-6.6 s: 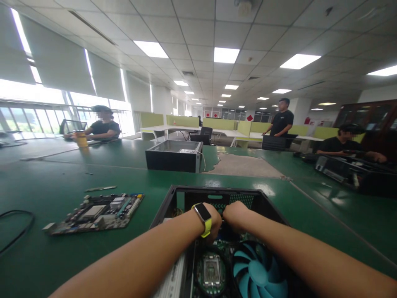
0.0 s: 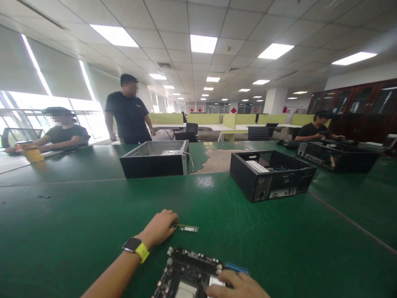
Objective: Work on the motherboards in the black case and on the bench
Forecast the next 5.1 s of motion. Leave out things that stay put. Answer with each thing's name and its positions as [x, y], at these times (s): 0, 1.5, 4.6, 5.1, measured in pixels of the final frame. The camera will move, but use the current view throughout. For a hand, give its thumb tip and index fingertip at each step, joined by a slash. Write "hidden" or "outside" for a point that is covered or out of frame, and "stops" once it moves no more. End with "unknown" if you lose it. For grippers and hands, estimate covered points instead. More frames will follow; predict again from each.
loose motherboard: [197, 280] [211, 282] [209, 278] [209, 277]
green RAM stick: [185, 228] [206, 253] hidden hidden
left hand: [172, 228]/[176, 225] [196, 253]/[201, 255] unknown
right hand: outside/[213, 289] [232, 254]/[227, 255] [224, 242]/[222, 248] [226, 241]/[222, 245]

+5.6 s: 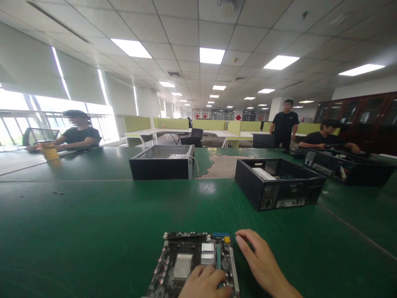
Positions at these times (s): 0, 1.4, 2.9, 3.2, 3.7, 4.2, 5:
black computer case with teal fan: [279, 182] [281, 201] [232, 254] stops
loose motherboard: [195, 265] [76, 239] stops
left hand: outside/[227, 294] [247, 198]/[249, 196] unknown
right hand: [239, 238]/[235, 239] [275, 199]/[277, 206] [243, 244]/[238, 232] [243, 241]/[237, 230] [243, 241]/[238, 232] [245, 242]/[238, 233] [247, 243]/[238, 233]

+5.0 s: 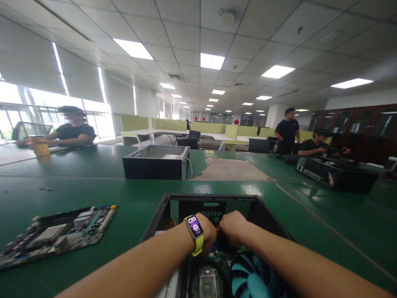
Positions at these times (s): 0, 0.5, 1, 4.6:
loose motherboard: [62, 233] [62, 233] [62, 233] [216, 294]
right hand: [233, 244]/[225, 234] [233, 244]/[226, 234] [231, 244]/[226, 234] [215, 297]/[210, 267]

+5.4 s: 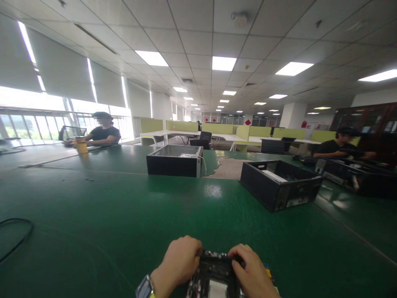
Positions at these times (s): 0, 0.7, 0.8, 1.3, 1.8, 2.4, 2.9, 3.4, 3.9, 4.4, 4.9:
left hand: [194, 257]/[199, 259] [196, 255]/[201, 255] [195, 255]/[201, 255] [195, 255]/[201, 254] [190, 252]/[195, 250] [194, 251]/[197, 249] [192, 250]/[196, 250] [196, 244]/[192, 254] [196, 245]/[192, 254] [196, 245]/[192, 257] [206, 246]/[206, 242]

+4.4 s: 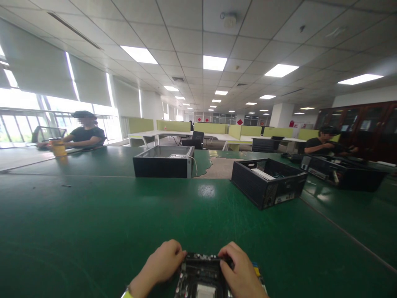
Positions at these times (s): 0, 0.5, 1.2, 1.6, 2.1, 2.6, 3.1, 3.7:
left hand: [184, 251]/[179, 264] [193, 251]/[193, 247] [186, 261]/[191, 261] [187, 261]/[192, 261] [189, 262]/[193, 258] [190, 261]/[195, 261] [190, 261]/[195, 262] [184, 261]/[190, 260]

